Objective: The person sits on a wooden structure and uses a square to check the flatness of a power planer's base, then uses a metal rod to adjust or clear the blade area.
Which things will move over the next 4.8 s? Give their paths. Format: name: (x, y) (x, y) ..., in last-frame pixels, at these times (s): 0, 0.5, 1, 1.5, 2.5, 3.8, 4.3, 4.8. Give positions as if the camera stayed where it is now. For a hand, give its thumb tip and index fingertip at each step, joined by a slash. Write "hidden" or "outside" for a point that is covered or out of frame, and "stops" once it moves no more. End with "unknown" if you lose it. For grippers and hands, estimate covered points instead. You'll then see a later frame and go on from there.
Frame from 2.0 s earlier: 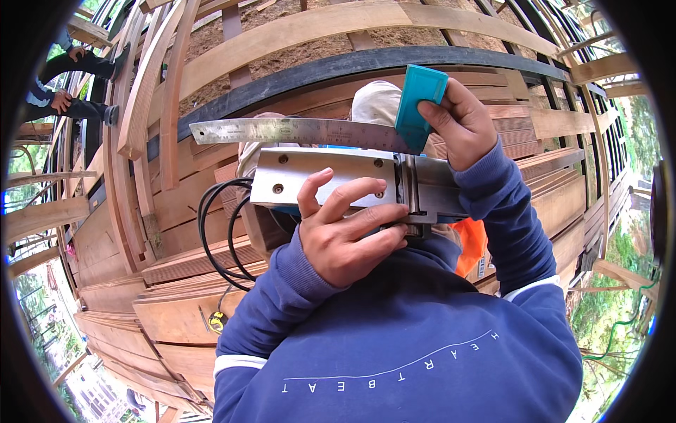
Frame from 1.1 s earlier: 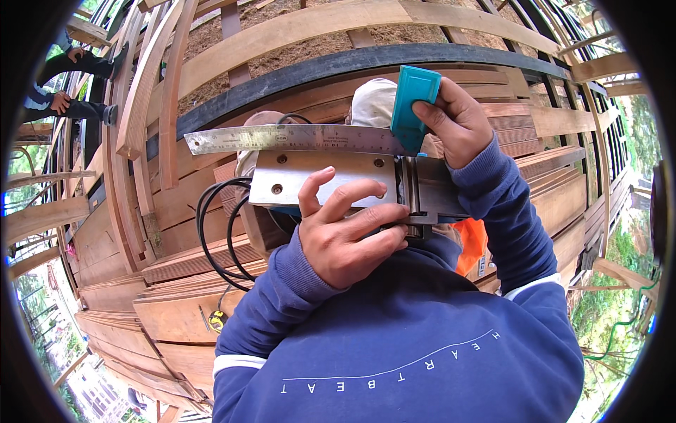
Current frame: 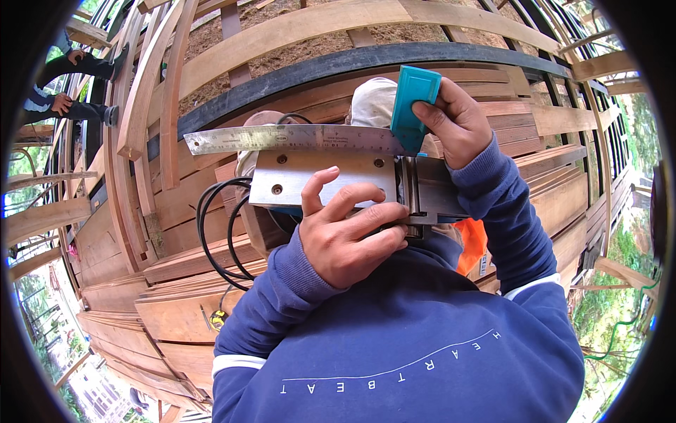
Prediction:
blue power planer with silver base: (354, 185) (359, 179) (369, 192) (370, 192) (374, 196) (386, 195) (388, 195) (391, 196)
steel try square with teal handle: (351, 137) (383, 97) (462, 211) (466, 257) (462, 153) stops
left hand: (394, 241)/(395, 237) (392, 243)/(393, 240) (394, 265)/(398, 255) (398, 264)/(404, 255) (406, 262)/(409, 259) (425, 260)/(424, 259) unknown
right hand: (416, 103)/(406, 88) (476, 97)/(469, 80) (494, 238)/(494, 232) (474, 251)/(472, 248) (490, 131)/(466, 112) (483, 156)/(494, 136) stops

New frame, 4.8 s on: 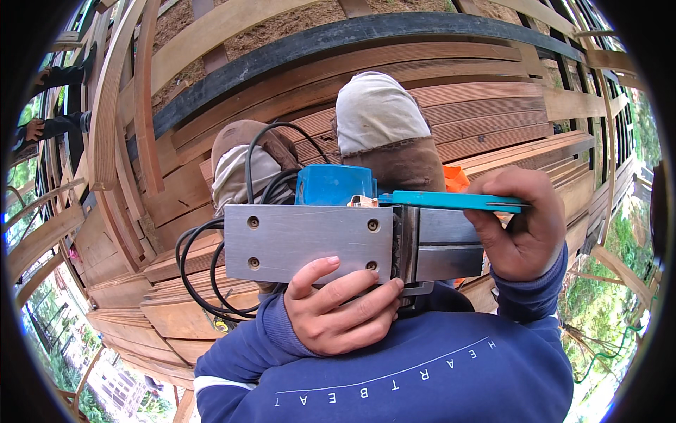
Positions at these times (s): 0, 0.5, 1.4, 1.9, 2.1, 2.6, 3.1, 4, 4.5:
blue power planer with silver base: (349, 235) (352, 236) hidden hidden (358, 236) (360, 225) (347, 219) (332, 224) (331, 226)
steel try square with teal handle: (437, 200) (438, 201) (440, 203) (443, 202) (490, 161) (591, 86) (365, 149) (318, 182) (319, 185)
right hand: (464, 209)/(482, 188) (464, 208)/(483, 189) (467, 208)/(487, 189) (474, 207)/(492, 188) (516, 178)/(538, 166) (631, 164)/(636, 141) (470, 160)/(463, 136) (392, 159)/(382, 122) (387, 157)/(373, 119)

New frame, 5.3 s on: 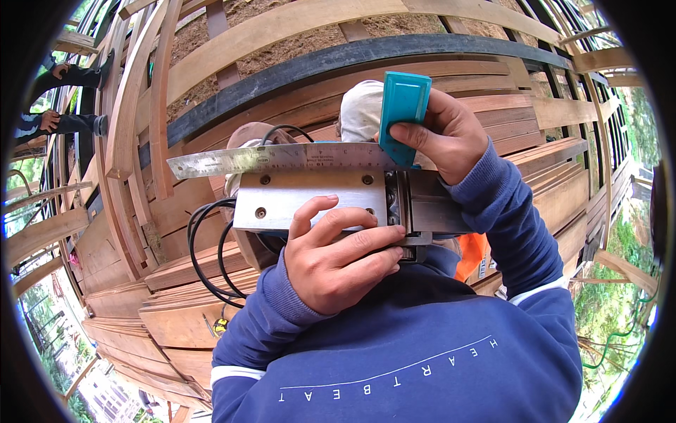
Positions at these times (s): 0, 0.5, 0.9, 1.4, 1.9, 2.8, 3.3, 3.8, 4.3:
blue power planer with silver base: (349, 196) (349, 196) (348, 197) (347, 197) (345, 193) (340, 187) (337, 187) (337, 187) hidden
steel try square with teal handle: (338, 155) (338, 156) (338, 156) (337, 156) (338, 156) (334, 201) (330, 212) stops
right hand: (394, 129)/(381, 101) (393, 131)/(381, 102) (392, 129)/(380, 102) (392, 130)/(380, 105) (392, 132)/(380, 105) (410, 178)/(401, 142) (399, 194)/(390, 161) (394, 194)/(384, 157) (393, 194)/(384, 160)

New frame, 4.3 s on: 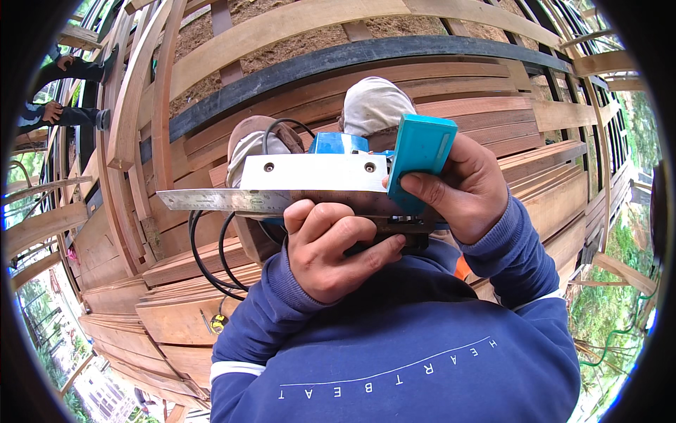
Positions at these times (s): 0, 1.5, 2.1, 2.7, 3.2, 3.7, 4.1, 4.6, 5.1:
blue power planer with silver base: hidden (336, 179) (336, 180) (361, 202) (366, 208) (366, 209) (363, 209) (355, 209) (348, 206)
steel try square with teal handle: (338, 201) (328, 181) (328, 182) (495, 181) (452, 255) stops
metal T-handle socket wrench: hidden hidden hidden hidden (478, 240) (478, 240) (479, 239) (567, 211) (549, 136)
right hand: (405, 182)/(396, 149) (389, 145)/(375, 120) (391, 144)/(378, 118) (515, 214)/(516, 210) (447, 265)/(447, 267) (477, 256)/(479, 258) (460, 267)/(465, 266) (558, 210)/(549, 210) (535, 146)/(520, 128)

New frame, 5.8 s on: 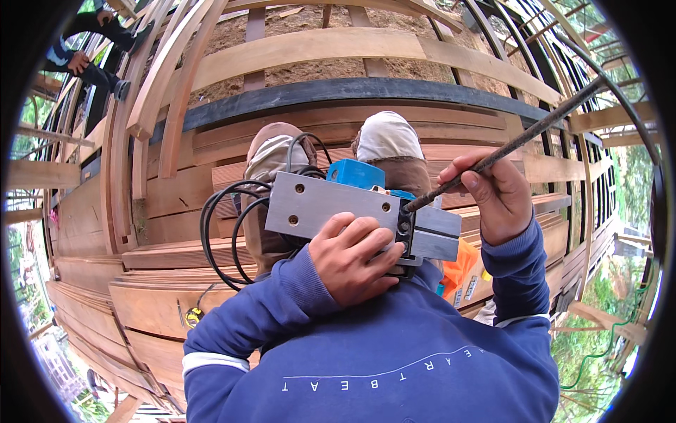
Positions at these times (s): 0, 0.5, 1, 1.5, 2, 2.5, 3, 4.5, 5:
metal T-handle socket wrench: (507, 147) (495, 145) (492, 145) (495, 142) (497, 155) (490, 165) (499, 184) (501, 170) (509, 168)
left hand: (387, 280)/(402, 249) (390, 277)/(393, 246) (391, 277)/(391, 246) (388, 276)/(397, 247) (389, 273)/(392, 243) stops
right hand: (465, 174)/(455, 161) (452, 174)/(441, 162) (444, 181)/(437, 165) (439, 182)/(436, 166) (453, 194)/(447, 179) (441, 203)/(435, 189) (443, 218)/(441, 200) (447, 200)/(440, 181) (453, 196)/(449, 180)

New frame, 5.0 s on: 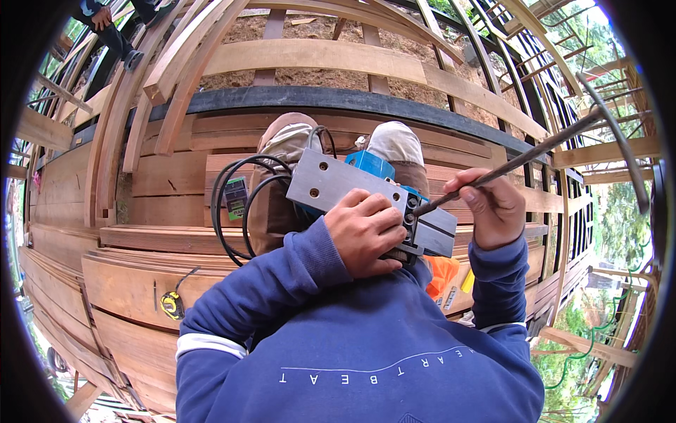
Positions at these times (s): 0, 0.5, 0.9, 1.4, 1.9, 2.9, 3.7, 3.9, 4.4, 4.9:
metal T-handle socket wrench: (509, 166) (500, 157) (498, 150) (501, 153) (515, 163) (508, 163) stops
right hand: (460, 190)/(458, 176) (459, 178)/(453, 165) (454, 178)/(447, 165) (540, 153)/(563, 94) (622, 139)/(606, 82) (604, 134)/(592, 83) (600, 133)/(589, 87) (600, 132)/(588, 86) (600, 133)/(588, 87) (605, 150)/(591, 92)

